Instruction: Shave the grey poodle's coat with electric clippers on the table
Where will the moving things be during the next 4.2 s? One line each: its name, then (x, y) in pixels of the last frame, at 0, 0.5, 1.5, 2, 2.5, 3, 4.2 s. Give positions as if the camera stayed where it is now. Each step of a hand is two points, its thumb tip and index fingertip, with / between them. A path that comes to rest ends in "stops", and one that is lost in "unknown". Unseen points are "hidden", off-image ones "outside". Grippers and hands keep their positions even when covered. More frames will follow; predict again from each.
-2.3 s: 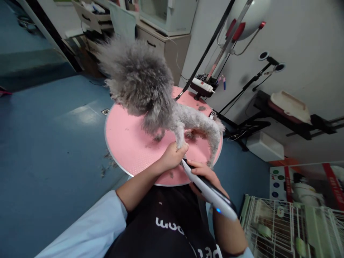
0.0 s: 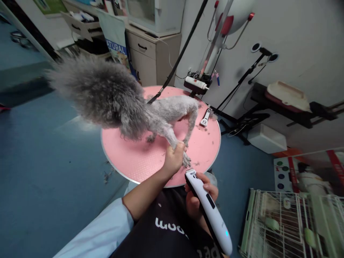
white electric clippers with blue light: (209, 209) (195, 207) (197, 215) (197, 209) (203, 205) (208, 198) hidden
grey poodle: (134, 111) (133, 108) (149, 132) (145, 118) (147, 114) (146, 112) (146, 120)
left hand: (183, 141)/(182, 152) (182, 141)/(180, 152) (187, 152)/(183, 162) (188, 151)/(181, 161) (187, 150)/(183, 160) (187, 148)/(182, 158) (186, 146)/(182, 158)
right hand: (194, 198)/(203, 187) (179, 195)/(194, 183) (184, 196)/(196, 192) (183, 193)/(194, 190) (187, 197)/(198, 186) (191, 193)/(198, 180) unknown

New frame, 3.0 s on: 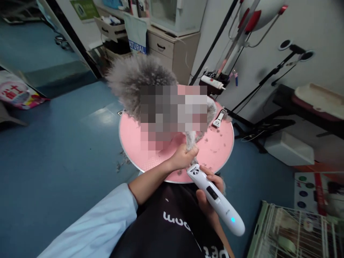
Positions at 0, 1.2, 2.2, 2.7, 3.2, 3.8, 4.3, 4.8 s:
white electric clippers with blue light: (216, 199) hidden hidden (199, 207) (225, 194) (223, 191) (197, 166) (197, 178)
grey poodle: (161, 108) (161, 116) (162, 112) (162, 112) (163, 111) (164, 113) (164, 119) (165, 114)
left hand: (198, 147)/(192, 155) (197, 144)/(192, 155) (199, 144)/(194, 156) (200, 144)/(194, 155) (198, 145)/(190, 154) (196, 146)/(191, 155) (197, 150)/(194, 155) (208, 147)/(204, 152)

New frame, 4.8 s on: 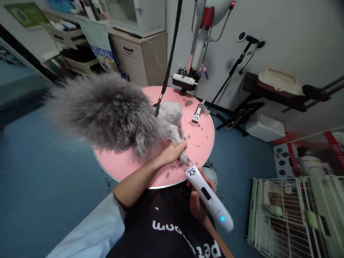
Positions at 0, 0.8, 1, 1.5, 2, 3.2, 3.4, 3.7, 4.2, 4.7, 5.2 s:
white electric clippers with blue light: (180, 177) (183, 201) (182, 196) (181, 195) (177, 191) (180, 190) (181, 190) (179, 190) (183, 175) (215, 161) (204, 150)
grey poodle: (134, 120) (138, 113) (136, 113) (134, 110) (133, 108) (134, 118) (138, 112) (141, 108) (146, 108) (146, 110) (147, 111)
left hand: (185, 144)/(182, 150) (183, 142)/(180, 150) (181, 140)/(178, 148) (181, 138)/(178, 146) (179, 136)/(176, 143) (189, 140)/(185, 148) (189, 140)/(185, 147) (188, 139)/(185, 147) (179, 137)/(175, 142) (174, 141)/(174, 144) (175, 149)/(174, 148)

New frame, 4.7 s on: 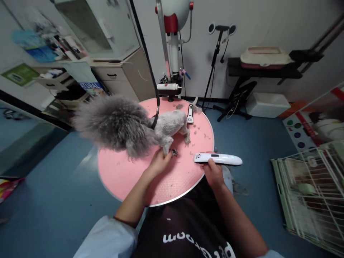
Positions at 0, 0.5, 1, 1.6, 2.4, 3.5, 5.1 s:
white electric clippers with blue light: (218, 159) (202, 151) (200, 148) (194, 147) (189, 148) (190, 146) (219, 196)
grey poodle: (136, 129) (136, 130) (136, 125) (138, 121) (139, 121) (139, 121) (144, 121)
left hand: (172, 151)/(172, 154) (174, 158)/(173, 157) (173, 156)/(175, 153) (171, 156)/(173, 156) (170, 158)/(170, 158) (173, 159)/(173, 158) (189, 144)/(189, 157)
right hand: (209, 157)/(207, 153) (193, 155)/(194, 150) (195, 149)/(193, 146) (189, 146)/(188, 148) (183, 147)/(182, 150) (185, 152)/(183, 145) (200, 190)/(205, 178)

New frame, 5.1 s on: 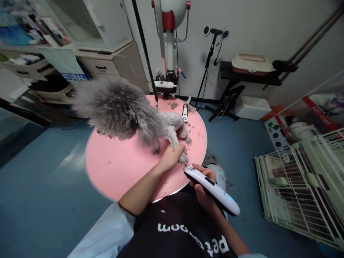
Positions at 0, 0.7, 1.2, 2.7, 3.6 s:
white electric clippers with blue light: (212, 189) (206, 199) (202, 209) (199, 199) (192, 198)
grey poodle: (141, 118) (139, 118) (137, 118) (135, 121) (134, 123)
left hand: (186, 142)/(185, 154) (185, 138)/(187, 150) (183, 136)/(186, 148) (182, 135)/(184, 147) (184, 139)/(185, 149)
right hand: (195, 184)/(199, 173) (193, 187)/(199, 179) (188, 203)/(198, 183) (189, 191)/(195, 178) (184, 185)/(187, 186)

